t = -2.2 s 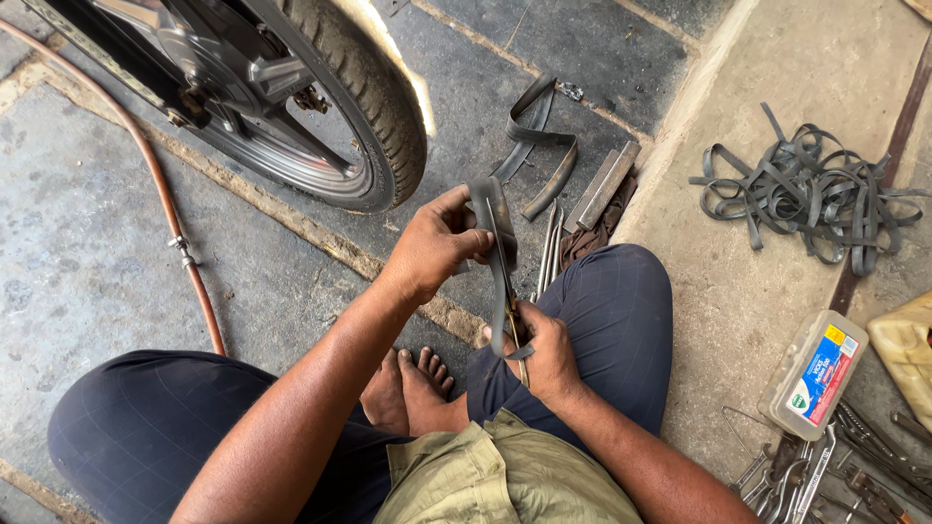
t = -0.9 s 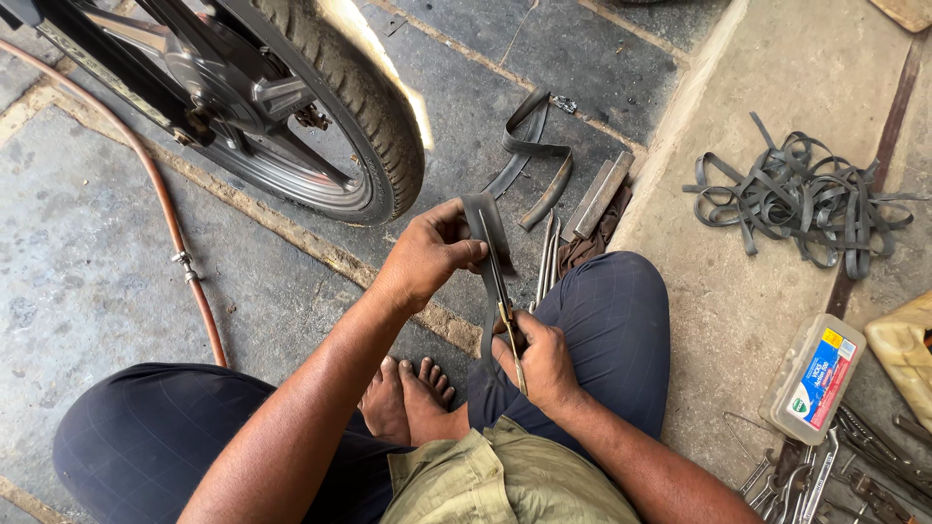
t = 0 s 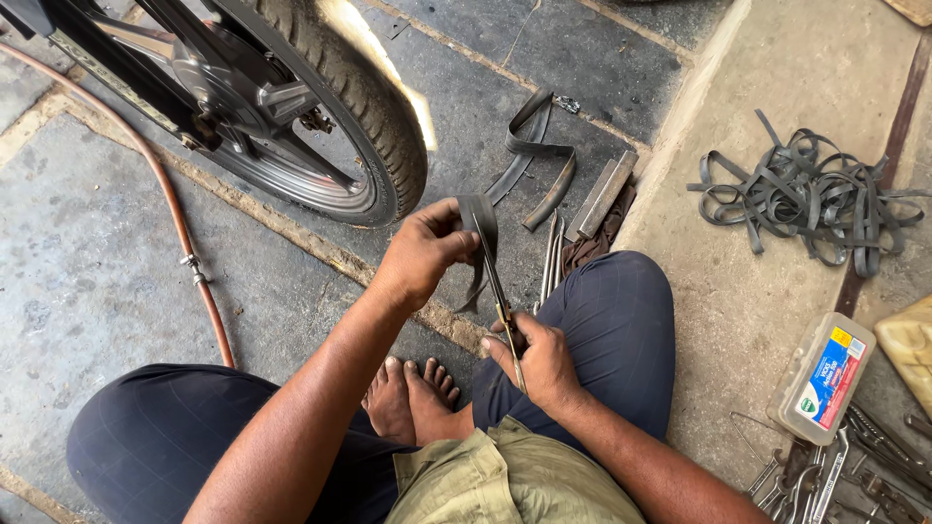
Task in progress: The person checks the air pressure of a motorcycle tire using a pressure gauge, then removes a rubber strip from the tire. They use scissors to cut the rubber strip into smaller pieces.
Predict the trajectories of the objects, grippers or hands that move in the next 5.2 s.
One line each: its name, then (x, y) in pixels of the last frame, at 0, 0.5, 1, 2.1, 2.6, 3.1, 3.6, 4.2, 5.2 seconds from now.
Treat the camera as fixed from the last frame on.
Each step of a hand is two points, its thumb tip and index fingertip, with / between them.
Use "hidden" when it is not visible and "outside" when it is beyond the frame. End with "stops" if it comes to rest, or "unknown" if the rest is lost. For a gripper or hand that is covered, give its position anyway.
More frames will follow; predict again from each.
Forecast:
left hand: (478, 241)/(485, 216) (474, 233)/(480, 214) (475, 238)/(482, 213) (479, 246)/(483, 203) (480, 241)/(485, 198) (479, 229)/(484, 196) (474, 226)/(481, 193) stops

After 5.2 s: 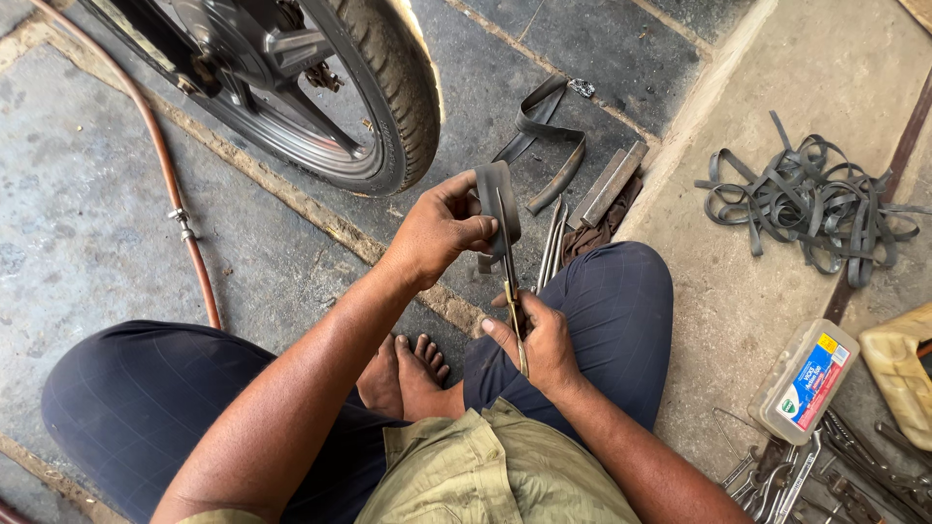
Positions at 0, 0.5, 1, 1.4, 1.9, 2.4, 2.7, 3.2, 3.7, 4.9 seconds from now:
left hand: (493, 225)/(493, 175) (488, 220)/(493, 179) (492, 227)/(497, 182) (491, 219)/(497, 180) (490, 212)/(496, 172) (489, 216)/(495, 175) (493, 222)/(501, 176) (485, 205)/(490, 167) (491, 216)/(491, 162) (480, 209)/(491, 181)

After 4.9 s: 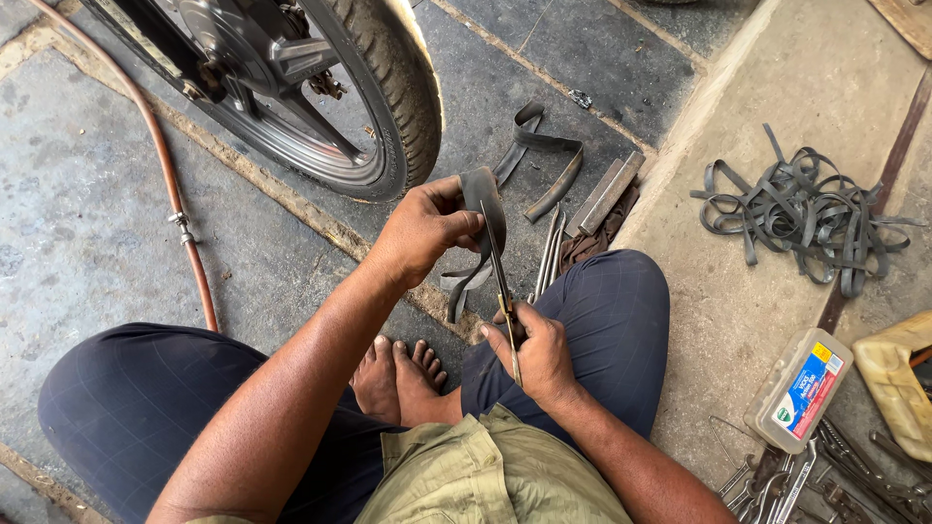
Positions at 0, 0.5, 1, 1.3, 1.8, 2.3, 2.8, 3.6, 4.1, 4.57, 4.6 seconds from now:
left hand: (478, 219)/(489, 192) (489, 234)/(496, 184) (486, 232)/(493, 184) (487, 229)/(494, 181) (490, 231)/(498, 187) (488, 229)/(498, 189) (485, 217)/(493, 183) (490, 232)/(496, 182) (486, 224)/(492, 179) (482, 213)/(490, 181) (483, 214)/(491, 181)

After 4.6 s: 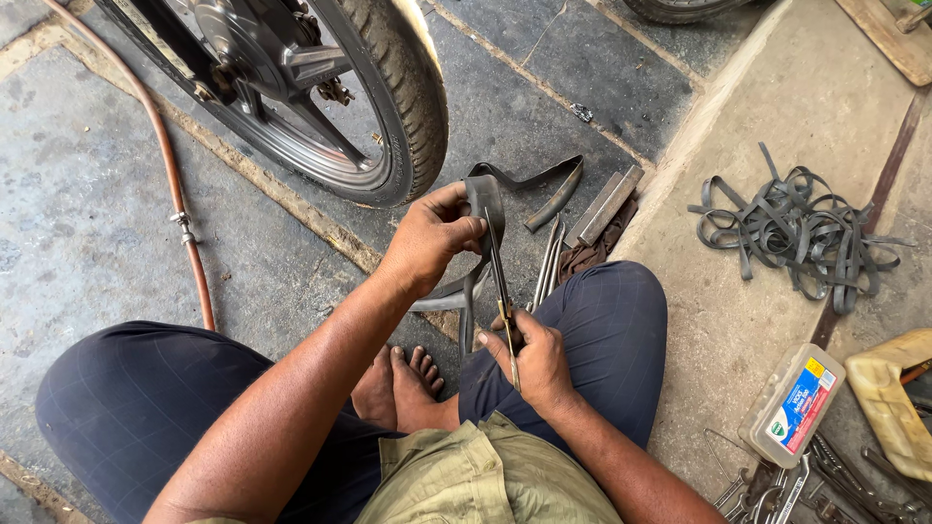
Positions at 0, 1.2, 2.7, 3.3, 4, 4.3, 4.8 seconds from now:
left hand: (484, 226)/(493, 194) (483, 222)/(491, 191) (490, 236)/(500, 205) (488, 237)/(497, 203) (488, 243)/(498, 208) (482, 231)/(492, 198) (490, 244)/(497, 197)

